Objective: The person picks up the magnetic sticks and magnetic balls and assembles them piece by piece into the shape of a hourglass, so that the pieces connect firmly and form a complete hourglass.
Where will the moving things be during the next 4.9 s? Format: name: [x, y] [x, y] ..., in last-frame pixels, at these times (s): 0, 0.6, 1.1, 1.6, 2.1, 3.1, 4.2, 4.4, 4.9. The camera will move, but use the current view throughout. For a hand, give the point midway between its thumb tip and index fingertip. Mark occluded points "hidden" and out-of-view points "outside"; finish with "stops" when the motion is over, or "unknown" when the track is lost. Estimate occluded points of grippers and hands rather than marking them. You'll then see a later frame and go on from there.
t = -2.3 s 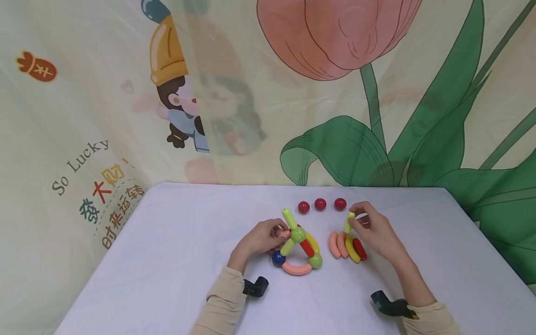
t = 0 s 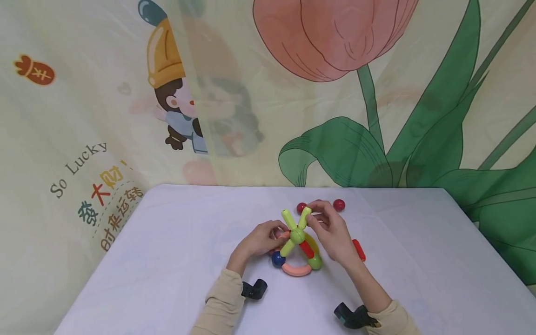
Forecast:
red magnetic ball: [301, 207] [301, 207] [301, 207] [301, 207] [301, 207] [302, 207] [302, 200] [303, 197] [301, 192]
left hand: [288, 237] [299, 237] [311, 242] [308, 240] [306, 237] stops
right hand: [306, 214] [303, 215] [301, 217] [302, 216] [311, 218] [298, 209] [297, 202] [299, 196] [298, 191]

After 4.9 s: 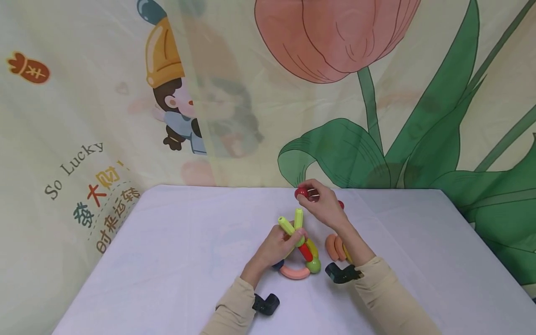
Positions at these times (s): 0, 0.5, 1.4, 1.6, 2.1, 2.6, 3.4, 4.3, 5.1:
red magnetic ball: [301, 194] [295, 196] [280, 204] [278, 208] [275, 213] stops
right hand: [297, 192] [291, 195] [277, 204] [273, 208] [270, 215] [270, 215] [296, 200] [320, 194] [332, 202]

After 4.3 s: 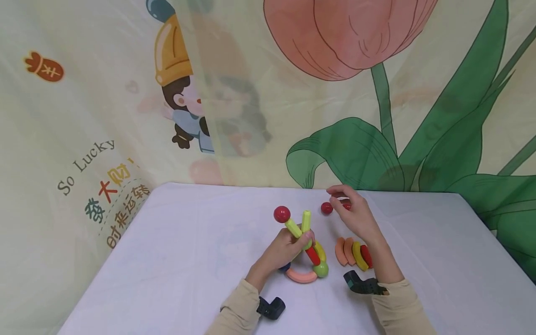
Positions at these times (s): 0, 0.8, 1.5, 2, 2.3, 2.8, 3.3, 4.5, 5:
red magnetic ball: [347, 206] [347, 206] [349, 210] [345, 208] [344, 206] [339, 205] [334, 205] [317, 202] [310, 203]
right hand: [329, 195] [342, 204] [343, 212] [342, 207] [341, 204] [335, 203] [330, 202] [316, 201] [309, 203]

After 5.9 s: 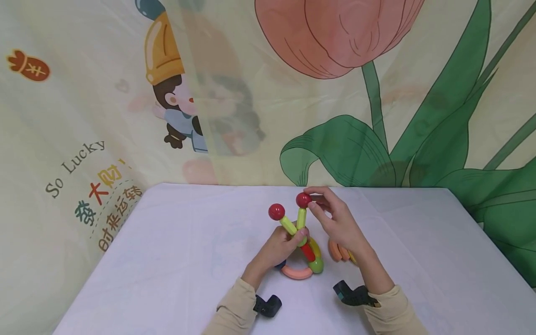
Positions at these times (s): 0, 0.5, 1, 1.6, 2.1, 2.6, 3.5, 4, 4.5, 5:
pink curved magnetic stick: [333, 249] [333, 249] [333, 249] [333, 249] [326, 243] [327, 232] [328, 208] [325, 206] [324, 198] [325, 190]
right hand: [306, 200] [314, 202] [318, 217] [329, 246] [325, 243] [326, 233] [323, 207] [320, 205] [322, 197] [323, 190]

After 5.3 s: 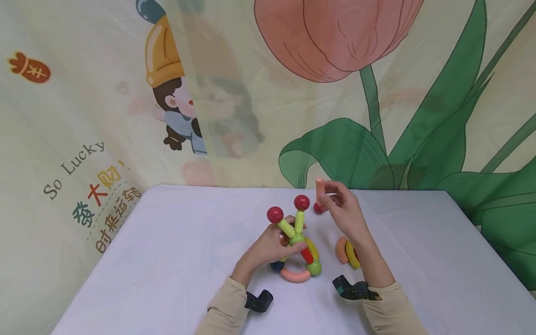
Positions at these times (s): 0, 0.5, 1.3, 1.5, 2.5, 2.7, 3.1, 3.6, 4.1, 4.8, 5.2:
pink curved magnetic stick: [320, 191] [305, 179] [290, 183] [286, 188] [287, 200] stops
right hand: [319, 189] [303, 180] [286, 184] [283, 189] [286, 201] [286, 199] [304, 190] [321, 209] [337, 222] [354, 248] [356, 252]

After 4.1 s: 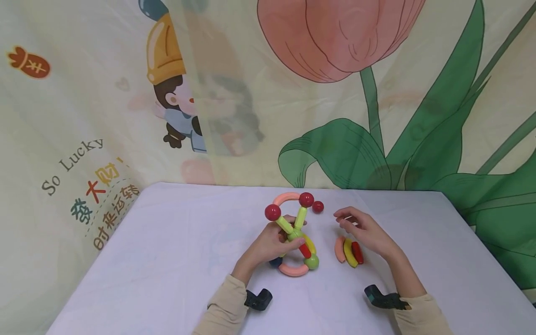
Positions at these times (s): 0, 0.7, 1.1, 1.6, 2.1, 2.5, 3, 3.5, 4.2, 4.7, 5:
red magnetic stick: [357, 252] [357, 252] [358, 253] [361, 251] [355, 240] [345, 232] [335, 229] [323, 227] [311, 226] [305, 229] [304, 229]
right hand: [336, 221] [352, 247] [353, 251] [355, 247] [352, 237] [346, 230] [336, 226] [327, 225] [316, 226] [306, 230] [304, 230]

